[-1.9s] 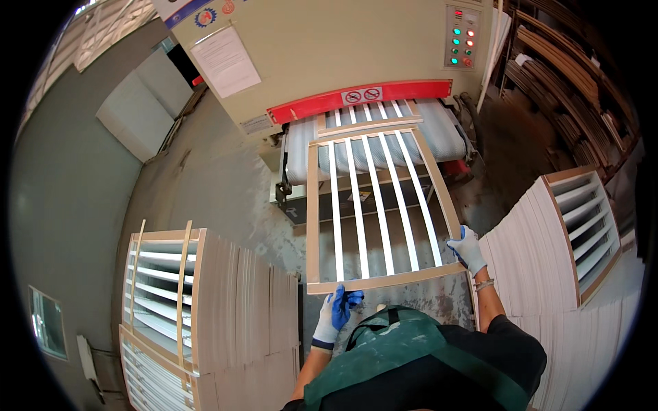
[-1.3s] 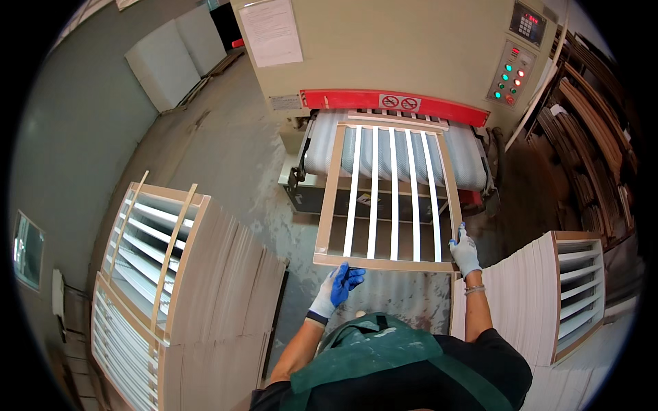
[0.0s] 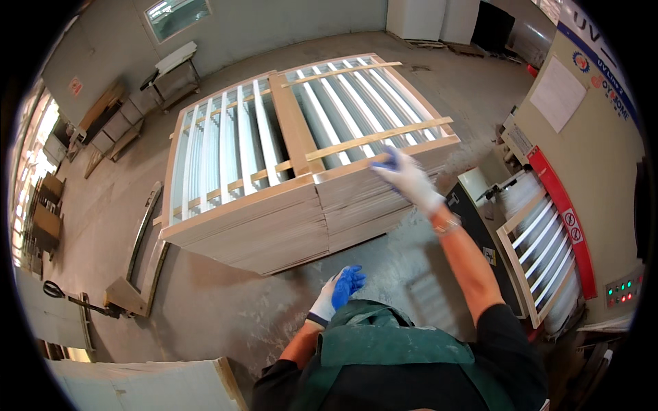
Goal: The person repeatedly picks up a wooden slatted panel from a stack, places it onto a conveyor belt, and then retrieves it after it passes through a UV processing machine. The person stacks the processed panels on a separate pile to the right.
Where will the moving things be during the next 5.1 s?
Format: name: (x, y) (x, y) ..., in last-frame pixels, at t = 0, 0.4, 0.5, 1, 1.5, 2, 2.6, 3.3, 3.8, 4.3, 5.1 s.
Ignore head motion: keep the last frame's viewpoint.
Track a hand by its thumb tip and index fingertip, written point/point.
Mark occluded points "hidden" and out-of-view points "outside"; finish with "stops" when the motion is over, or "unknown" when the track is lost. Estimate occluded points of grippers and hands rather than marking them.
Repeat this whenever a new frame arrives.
wooden slatted panel: (231, 149) (222, 151) (224, 147) (273, 160) (454, 189) (519, 300) (523, 292) (519, 281) (527, 282) (548, 272) (548, 272)
pair of thin wooden strips: (308, 123) (308, 123) (308, 123) (308, 123) (308, 123) (308, 123) (308, 123) (308, 123) (326, 145) (325, 80) (363, 83)
left hand: (347, 268)/(361, 269) (291, 269)/(301, 260) (266, 264)/(280, 252) (237, 246)/(259, 239) (377, 267)/(388, 273) (459, 307)/(455, 320) (474, 299)/(470, 310) (478, 238)/(474, 231) (369, 153)/(368, 131) (362, 78)/(362, 64) (383, 68)/(391, 59)
right hand: (381, 168)/(393, 148) (294, 161)/(309, 147) (297, 153)/(311, 149) (363, 158)/(374, 149) (496, 271)/(512, 258) (501, 369)/(512, 369) (511, 355)/(522, 358) (522, 343)/(537, 339) (532, 340)/(545, 333) (519, 202)/(529, 189) (428, 82)/(417, 77)

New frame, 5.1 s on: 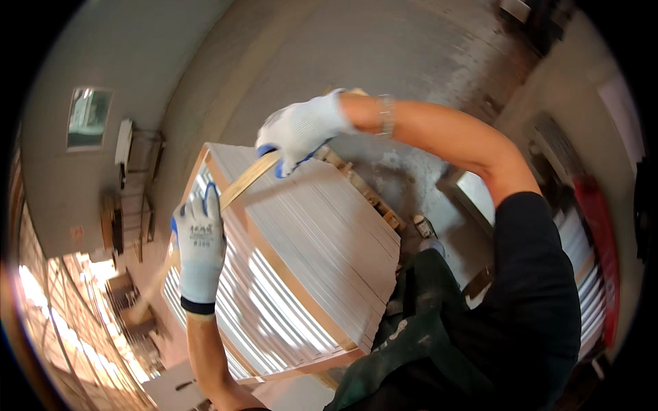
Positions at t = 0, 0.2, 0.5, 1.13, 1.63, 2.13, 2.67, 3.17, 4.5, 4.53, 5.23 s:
pair of thin wooden strips: (228, 195) (202, 137) (250, 114) hidden hidden hidden hidden hidden hidden hidden hidden
wooden slatted panel: (267, 303) (267, 303) (267, 303) (267, 303) (259, 287) (275, 297) (442, 352) (517, 366) (537, 351) (538, 352) (522, 362)
left hand: (213, 216)/(207, 183) (204, 186)/(180, 153) (312, 278)/(288, 242) (320, 275)/(301, 245) (337, 407)/(330, 388) (308, 373)/(311, 359) (337, 391)/(344, 383) (437, 369)/(436, 364) (459, 346)/(461, 341) (459, 347)/(461, 340) (440, 373)/(431, 373)
right hand: (291, 172)/(272, 157) (273, 118)/(267, 107) (275, 104)/(271, 103) (285, 146)/(288, 136) (322, 307)/(330, 258) (371, 302)/(383, 278) (480, 389)/(503, 377) (494, 399)/(509, 395) (521, 389)/(527, 379) (521, 389)/(527, 380) (499, 393)/(501, 392)

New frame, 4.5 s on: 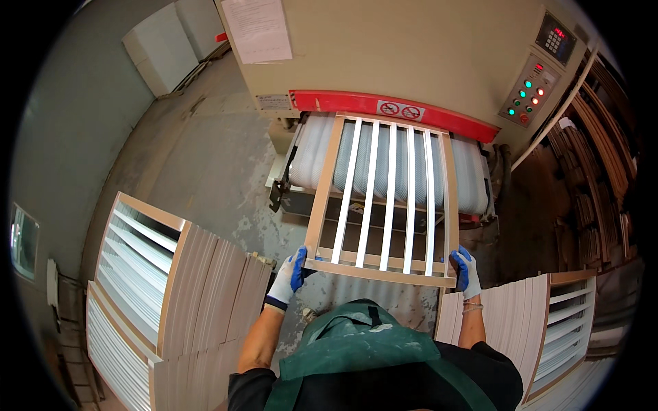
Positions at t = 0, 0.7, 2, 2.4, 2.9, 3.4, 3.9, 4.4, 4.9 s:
wooden slatted panel: (387, 197) (393, 223) (386, 268) (388, 259) (396, 241) (396, 217) (395, 198) (398, 183) (388, 159)
wooden slatted panel: (387, 190) (422, 189) (422, 189) (422, 189) (422, 189) (422, 189) hidden hidden hidden
left hand: (303, 249)/(314, 256) (308, 282)/(307, 295) (304, 329)/(302, 337) (305, 323)/(305, 331) (309, 302)/(308, 313) (309, 283)/(311, 282) (304, 283)/(314, 284) (280, 308)/(290, 304) (244, 324)/(255, 318)
right hand: (456, 252)/(452, 244) (446, 285)/(450, 284) (443, 322)/(451, 318) (442, 318)/(451, 314) (446, 301)/(467, 283) (448, 280)/(464, 262) (450, 260)/(464, 241) (458, 238)/(468, 216) (253, 210)/(253, 189)

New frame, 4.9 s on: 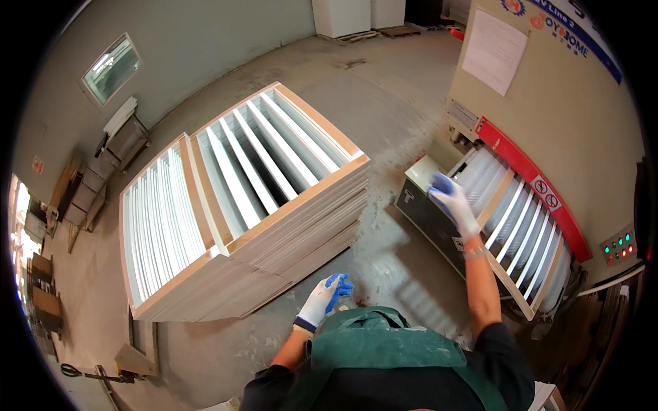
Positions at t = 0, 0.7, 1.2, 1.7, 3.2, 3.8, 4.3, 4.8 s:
wooden slatted panel: (272, 159) (265, 162) (338, 205) (467, 257) (522, 257) (513, 264) (497, 281) (492, 294)
wooden slatted panel: hidden (263, 167) (313, 202) (506, 265) (558, 263) (564, 253) stops
left hand: (340, 277)/(349, 278) (278, 279)/(292, 275) (274, 287)/(288, 295) (367, 275)/(367, 281) (438, 254)/(432, 261) (429, 269)/(421, 273) (408, 296)/(400, 296) (399, 301)/(389, 306)
right hand: (430, 191)/(433, 175) (349, 158)/(357, 148) (432, 244)/(438, 241) (475, 344)/(480, 343) (518, 325)/(515, 327) (506, 333)/(508, 334) (488, 356)/(489, 360) (478, 369)/(481, 372)

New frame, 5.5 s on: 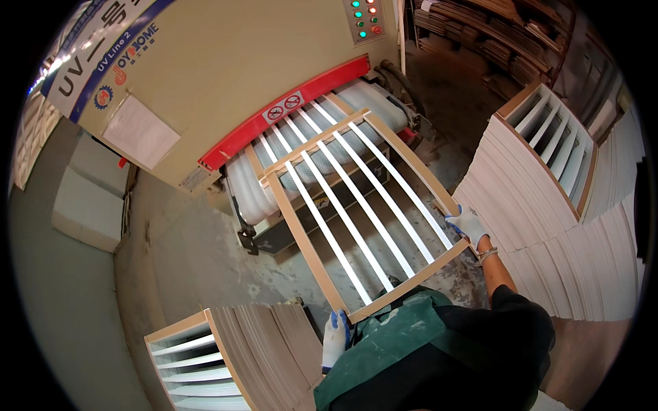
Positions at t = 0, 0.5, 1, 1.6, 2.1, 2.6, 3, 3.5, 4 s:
wooden slatted panel: (358, 211) (353, 207) (342, 187) (328, 171) (322, 166) (282, 175) stops
wooden slatted panel: (193, 368) (193, 368) (193, 368) (193, 368) (193, 368) (193, 368) (192, 384) (203, 386) (239, 339)
left hand: (340, 312)/(345, 320) (339, 309)/(343, 317) (326, 287)/(336, 295) (318, 279)/(327, 277) (325, 294)/(330, 289) (322, 333)/(327, 325) (313, 373)/(316, 364) outside/(318, 401) (298, 402)/(308, 396)
right hand: (448, 218)/(458, 210) (445, 214)/(452, 205) (431, 199)/(432, 176) (416, 178)/(415, 159) (403, 161)/(400, 143) (324, 174)/(319, 152) (208, 312)/(199, 293) (228, 304)/(222, 291) (327, 265)/(325, 255)

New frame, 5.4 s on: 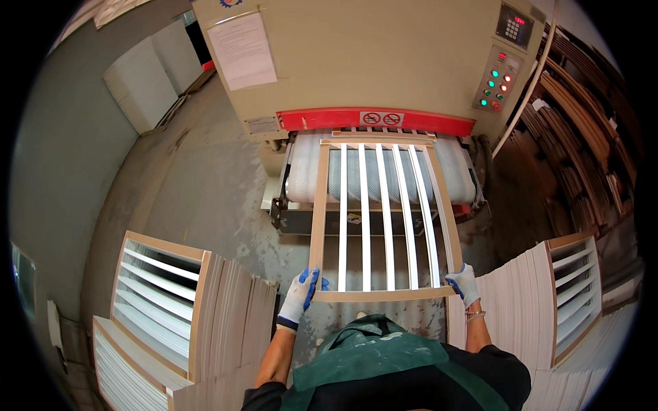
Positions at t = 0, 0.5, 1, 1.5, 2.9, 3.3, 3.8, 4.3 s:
wooden slatted panel: (382, 218) (384, 196) (381, 195) (386, 218) (392, 248) (393, 246) (396, 232) (398, 210)
wooden slatted panel: (383, 220) (390, 188) (386, 172) stops
left hand: (318, 270)/(322, 277) (315, 258)/(318, 274) (318, 251)/(322, 254) (320, 276)/(322, 286) (325, 315)/(322, 315) (329, 317)/(327, 321) (327, 301)/(327, 294) (329, 281)/(328, 283)
right hand: (448, 274)/(452, 274) (446, 249)/(447, 249) (447, 240)/(446, 240) (453, 263)/(453, 265) (457, 293)/(457, 294) (456, 294)/(459, 293) (455, 278)/(471, 262) (454, 259)/(465, 241)

